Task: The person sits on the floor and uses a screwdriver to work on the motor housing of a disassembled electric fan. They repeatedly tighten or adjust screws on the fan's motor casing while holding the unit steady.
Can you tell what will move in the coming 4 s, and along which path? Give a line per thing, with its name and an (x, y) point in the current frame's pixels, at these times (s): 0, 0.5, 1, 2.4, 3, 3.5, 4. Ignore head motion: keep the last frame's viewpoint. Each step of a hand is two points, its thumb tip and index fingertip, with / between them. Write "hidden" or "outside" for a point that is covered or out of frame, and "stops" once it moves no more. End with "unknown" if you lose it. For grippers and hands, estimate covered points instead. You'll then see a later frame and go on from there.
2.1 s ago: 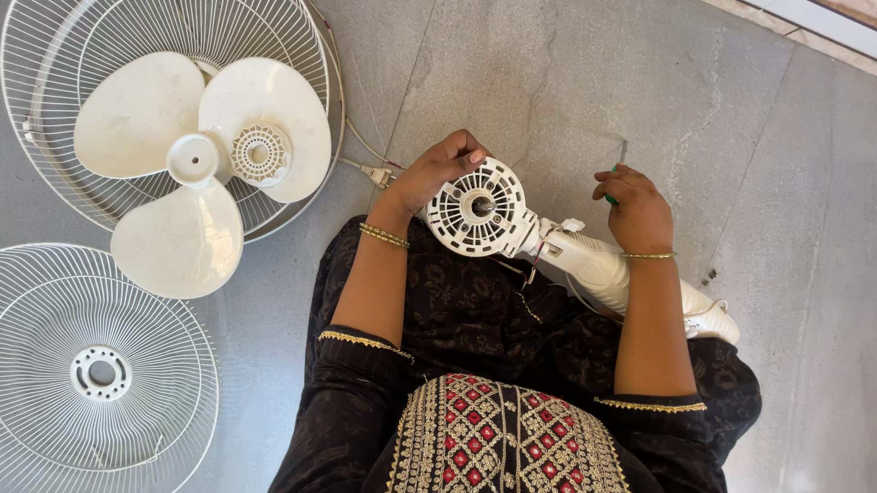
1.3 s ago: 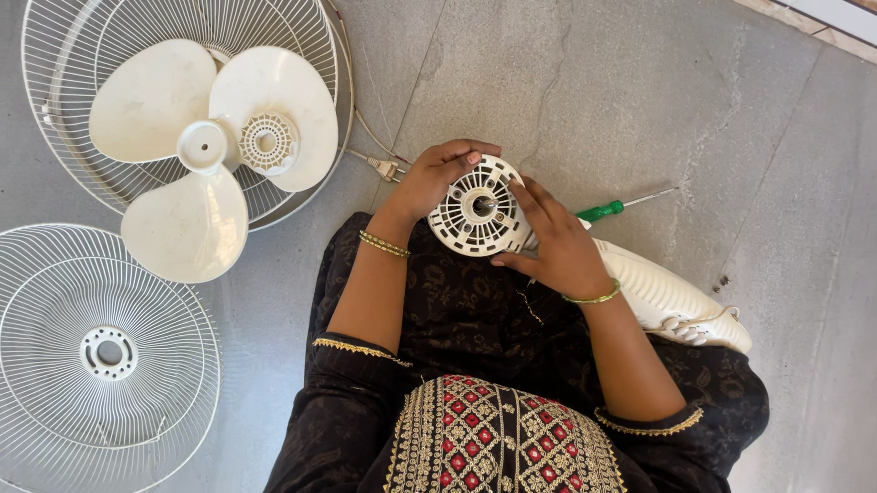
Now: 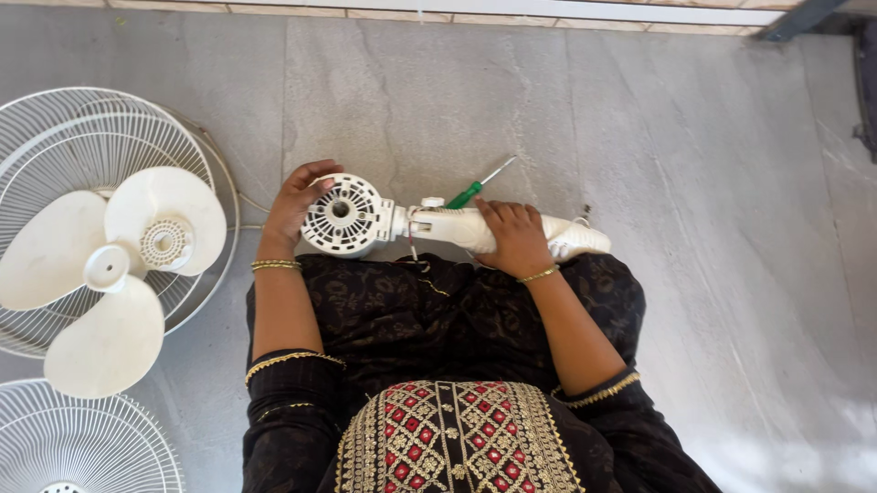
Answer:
white fan motor housing with stand: (428, 223) (432, 210) (450, 182) (445, 165) (459, 172) stops
left hand: (332, 184)/(332, 168) (322, 190)/(321, 178) (346, 197)/(347, 190) (347, 190)/(349, 175) outside/(563, 490) outside unknown
right hand: (476, 260)/(478, 197) (482, 227)/(473, 181) (499, 185)/(477, 145) (507, 184)/(489, 112) (628, 144)/(642, 136) (586, 178)/(604, 188) (587, 177)/(595, 183)

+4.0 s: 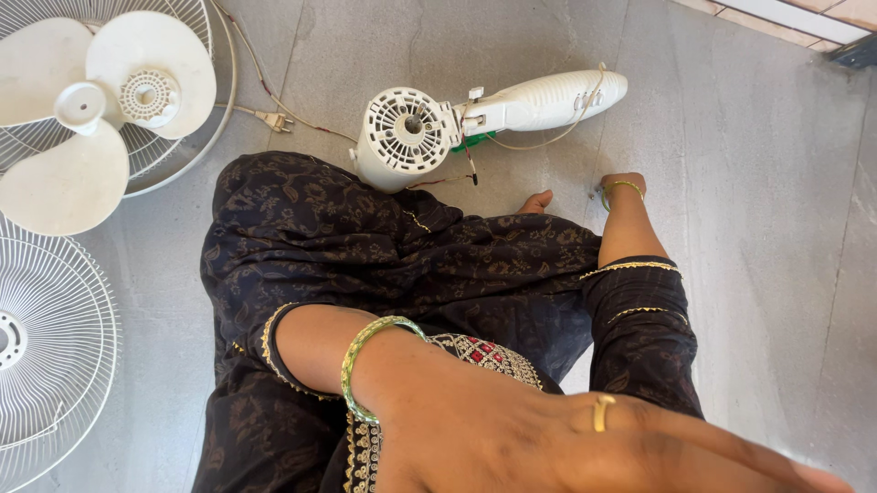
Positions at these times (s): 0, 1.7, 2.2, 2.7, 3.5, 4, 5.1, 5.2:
white fan motor housing with stand: (477, 116) (477, 116) (477, 116) (477, 116) (488, 38) (485, 31) (503, 57) (504, 62)
right hand: (603, 179)/(609, 188) (669, 93)/(671, 92) unknown

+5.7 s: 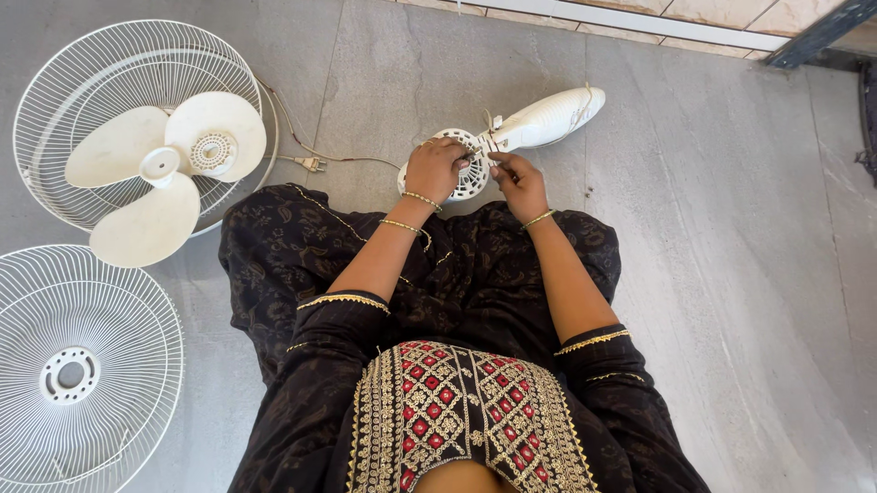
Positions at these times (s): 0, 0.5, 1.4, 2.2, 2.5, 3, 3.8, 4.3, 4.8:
white fan motor housing with stand: (499, 140) (517, 143) (496, 172) (483, 200) (484, 206) (532, 184) (522, 181) (518, 175) (495, 166)
left hand: (464, 163)/(466, 156) (462, 185)/(469, 155) (500, 352)/(506, 340) (476, 391)/(499, 378) (488, 395)/(503, 372) (497, 319)/(500, 300) (446, 173)/(440, 144) (452, 175)/(444, 138) (444, 178)/(443, 144)
right hand: (492, 171)/(491, 157) (477, 156)/(477, 146) (482, 158)/(481, 152) (477, 156)/(475, 154) (464, 149)/(462, 147) (454, 143)/(451, 139) (526, 156)/(521, 149) (520, 164)/(527, 161) (479, 152)/(475, 138)

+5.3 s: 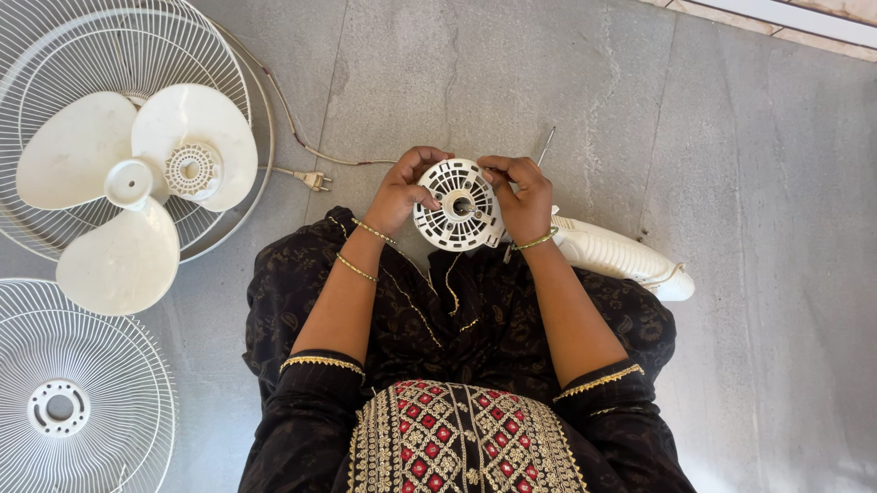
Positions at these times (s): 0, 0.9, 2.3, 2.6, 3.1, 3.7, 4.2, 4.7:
white fan motor housing with stand: (502, 226) (493, 222) (546, 226) (545, 227) (533, 231) (530, 232) (522, 219) (517, 217)
green-handled screwdriver: (541, 156) (541, 156) (541, 156) (541, 156) (526, 175) (555, 149) (559, 159) (516, 158)
left hand: (433, 204)/(445, 159) (442, 173)/(449, 159) (435, 167)/(441, 150) (433, 167)/(440, 151) (437, 175)/(441, 159) (437, 176)/(445, 156) (428, 162)/(439, 151) (429, 162)/(440, 151)
right hand: (487, 172)/(484, 161) (468, 173)/(461, 158) (480, 188)/(460, 176) (477, 189)/(459, 175) (532, 189)/(527, 179) (534, 175)/(548, 161) (566, 163)/(571, 149) (498, 168)/(570, 110)

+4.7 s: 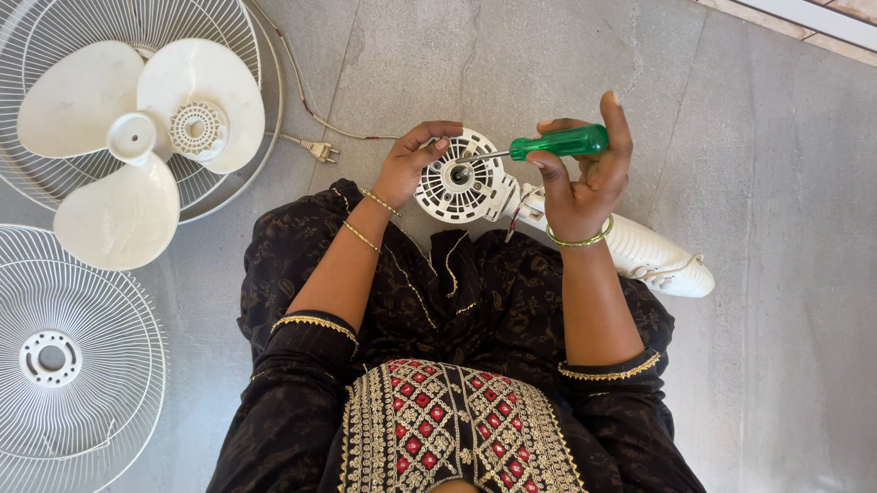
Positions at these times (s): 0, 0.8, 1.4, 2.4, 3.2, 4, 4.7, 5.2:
left hand: (447, 143)/(459, 133) (449, 142)/(462, 132) (449, 141)/(462, 133) (449, 142)/(461, 132) (451, 142)/(464, 130) (452, 142)/(463, 132) (472, 154)/(453, 107) (473, 150)/(461, 127)
right hand: (524, 154)/(608, 98) (524, 147)/(607, 94) (526, 149)/(608, 96) (529, 147)/(608, 95) (530, 145)/(604, 94) (522, 155)/(586, 105) (509, 168)/(563, 124) (538, 156)/(608, 111)

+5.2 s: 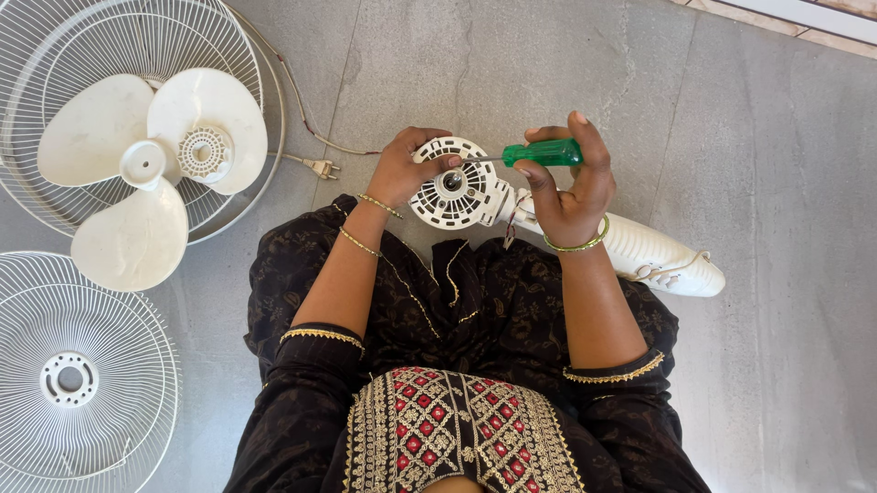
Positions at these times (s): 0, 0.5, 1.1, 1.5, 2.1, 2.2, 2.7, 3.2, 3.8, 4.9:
green-handled screwdriver: (519, 155) (518, 154) (508, 153) (500, 161) (486, 139) (480, 137) (488, 146) (492, 153) (488, 139) (483, 151)
left hand: (459, 162)/(447, 142) (457, 161)/(448, 146) (459, 160)/(448, 147) (457, 160)/(448, 144) (448, 152)/(454, 145) stops
right hand: (515, 163)/(573, 116) (511, 161)/(567, 113) (510, 166)/(554, 107) (497, 168)/(536, 135) (483, 131)/(512, 90) (482, 130)/(502, 78) (509, 145)/(530, 91) (496, 153)/(522, 101) (500, 143)/(528, 88) (487, 149)/(500, 92)

